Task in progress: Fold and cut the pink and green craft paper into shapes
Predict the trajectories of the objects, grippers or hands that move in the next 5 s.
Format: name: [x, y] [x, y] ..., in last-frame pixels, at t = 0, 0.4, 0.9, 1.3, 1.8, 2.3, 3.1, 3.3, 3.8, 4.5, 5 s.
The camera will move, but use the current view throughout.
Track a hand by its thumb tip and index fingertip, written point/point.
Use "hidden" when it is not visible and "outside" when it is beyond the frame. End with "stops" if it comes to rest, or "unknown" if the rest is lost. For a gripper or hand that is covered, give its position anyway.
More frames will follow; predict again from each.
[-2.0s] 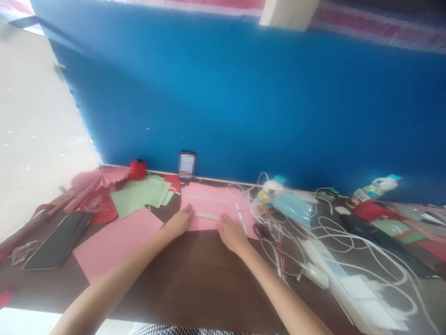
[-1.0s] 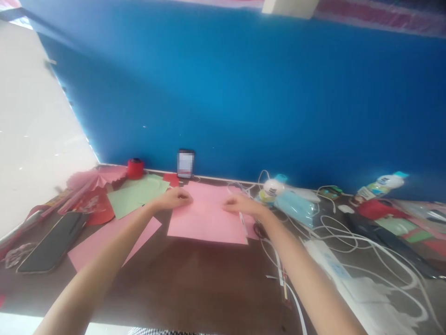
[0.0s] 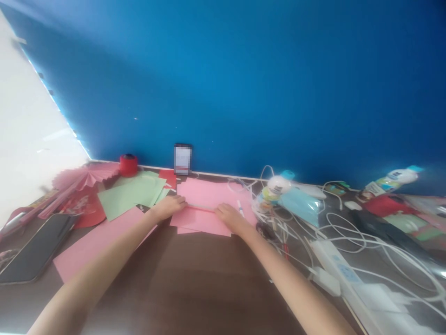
pink craft paper with green strips: [201, 218] [200, 218] [203, 220] [202, 222] [205, 222] [205, 222] [209, 210] [211, 196] [206, 212] [204, 208] [210, 209]
left hand: [179, 205]/[184, 207] [182, 208]/[187, 208] [187, 207]/[188, 205] [187, 207]/[189, 212] [200, 214]/[200, 215] [201, 216]/[199, 218] [186, 207]/[184, 208] [183, 197]/[186, 197] [183, 217]/[185, 218] [185, 206]/[178, 211] [187, 215]/[200, 209]
right hand: [221, 213]/[218, 217] [221, 216]/[218, 219] [217, 213]/[217, 213] [217, 216]/[213, 210] [217, 217]/[213, 218] [213, 217]/[210, 221] [232, 208]/[230, 212] [236, 202]/[230, 203] [232, 223]/[227, 226] [227, 211]/[227, 210] [227, 211]/[227, 210]

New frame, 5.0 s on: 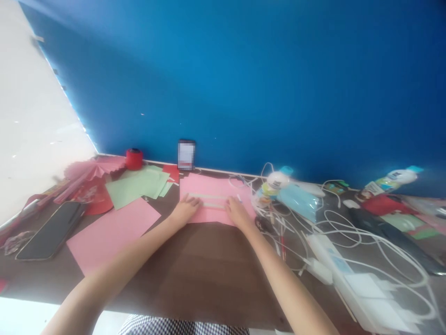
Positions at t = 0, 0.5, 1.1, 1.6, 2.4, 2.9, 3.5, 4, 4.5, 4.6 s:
pink craft paper with green strips: [210, 202] [211, 202] [211, 202] [209, 215] [204, 209] [203, 208] [205, 210] [211, 210] [210, 215] [208, 215]
left hand: [188, 207]/[201, 201] [198, 219]/[202, 203] [195, 208]/[199, 208] [197, 206]/[194, 210] [183, 201]/[189, 205] [182, 208]/[186, 211] [188, 205]/[191, 205] [200, 209]/[204, 205] [205, 216]/[206, 217] [203, 215]/[199, 219]
right hand: [227, 204]/[227, 203] [208, 218]/[204, 206] [226, 212]/[222, 213] [227, 209]/[226, 211] [225, 208]/[222, 213] [222, 213]/[222, 216] [216, 211]/[219, 213] [229, 211]/[226, 218] [214, 217]/[214, 218] [214, 217]/[215, 219]

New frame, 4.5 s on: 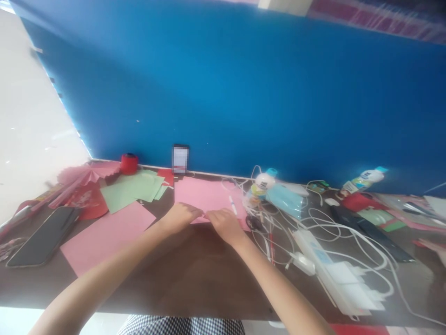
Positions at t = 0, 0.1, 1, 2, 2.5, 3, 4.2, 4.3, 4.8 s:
pink craft paper with green strips: [205, 215] [203, 216] [202, 209] [201, 205] [200, 204] [201, 204] [203, 204] [203, 204] [211, 201]
left hand: [199, 216]/[201, 218] [198, 215]/[194, 220] [182, 205]/[183, 204] [185, 207]/[188, 206] [189, 206]/[189, 207] [185, 199]/[178, 202] [190, 205]/[192, 205] [190, 205]/[191, 206] [198, 203]/[198, 211]
right hand: [208, 217]/[208, 219] [208, 217]/[209, 219] [221, 209]/[222, 212] [214, 211]/[212, 214] [213, 211]/[213, 214] [217, 202]/[218, 209] [216, 203]/[215, 205] [217, 203]/[214, 205] [212, 200]/[211, 201]

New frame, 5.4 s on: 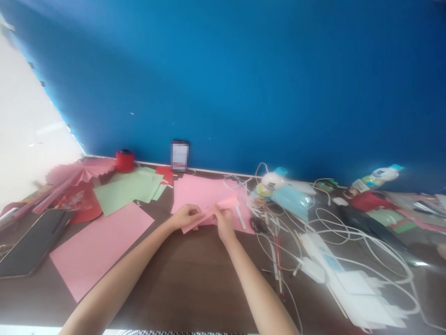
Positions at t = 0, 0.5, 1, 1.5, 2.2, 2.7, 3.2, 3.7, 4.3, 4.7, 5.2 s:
pink craft paper with green strips: [210, 214] [207, 218] [205, 224] [204, 223] [204, 220] [201, 225] [200, 229] [203, 229] [206, 221] [208, 219] [210, 217]
left hand: [205, 213]/[201, 220] [206, 213]/[207, 223] [209, 217]/[209, 226] [208, 216]/[209, 226] [208, 215]/[207, 226] [208, 213]/[210, 222] [208, 213]/[211, 222] [209, 221]/[212, 227] stops
right hand: [213, 204]/[212, 214] [214, 205]/[210, 209] [224, 202]/[220, 205] [227, 201]/[223, 203] [221, 203]/[221, 202] [214, 206]/[217, 208] [212, 206]/[213, 208] [224, 202]/[223, 204] [214, 205]/[217, 207] [219, 203]/[222, 204] [222, 202]/[228, 209]

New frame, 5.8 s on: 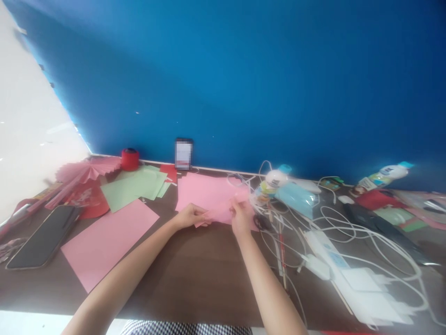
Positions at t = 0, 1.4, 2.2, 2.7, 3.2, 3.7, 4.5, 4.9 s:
pink craft paper with green strips: [216, 213] [207, 212] [207, 210] [208, 209] [212, 209] [213, 210] [211, 211] [206, 209]
left hand: [211, 219]/[215, 216] [193, 206]/[195, 208] [190, 206]/[191, 210] [195, 208]/[192, 209] [203, 207]/[202, 211] [208, 206]/[208, 211] [202, 209]/[201, 212] [193, 206]/[193, 210]
right hand: [232, 198]/[237, 204] [221, 210]/[220, 212] [221, 212]/[223, 216] [221, 212]/[222, 216] [218, 210]/[219, 213] [216, 210]/[219, 213] [220, 212]/[221, 215] [220, 212]/[220, 216]

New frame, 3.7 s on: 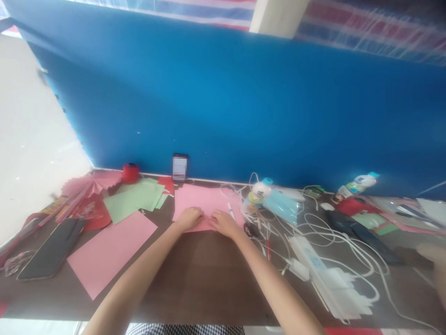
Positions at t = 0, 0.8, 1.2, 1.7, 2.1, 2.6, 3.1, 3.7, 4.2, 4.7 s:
pink craft paper with green strips: [207, 220] [205, 221] [201, 218] [203, 219] [201, 211] [195, 213] [193, 215] [195, 214] [197, 214] [199, 210]
left hand: [202, 216]/[202, 220] [197, 218]/[196, 221] [188, 216]/[189, 220] [187, 216]/[188, 220] [184, 207]/[187, 205] [195, 212]/[195, 210] [190, 210]/[192, 208] [178, 204]/[179, 202] [182, 204]/[184, 204] [183, 210]/[180, 207]
right hand: [210, 219]/[212, 222] [213, 221]/[214, 224] [213, 221]/[213, 224] [220, 221]/[220, 225] [220, 216]/[220, 221] [205, 222]/[207, 217] [206, 225]/[205, 226] [212, 221]/[212, 220] [216, 223]/[214, 223] [216, 224]/[211, 222]

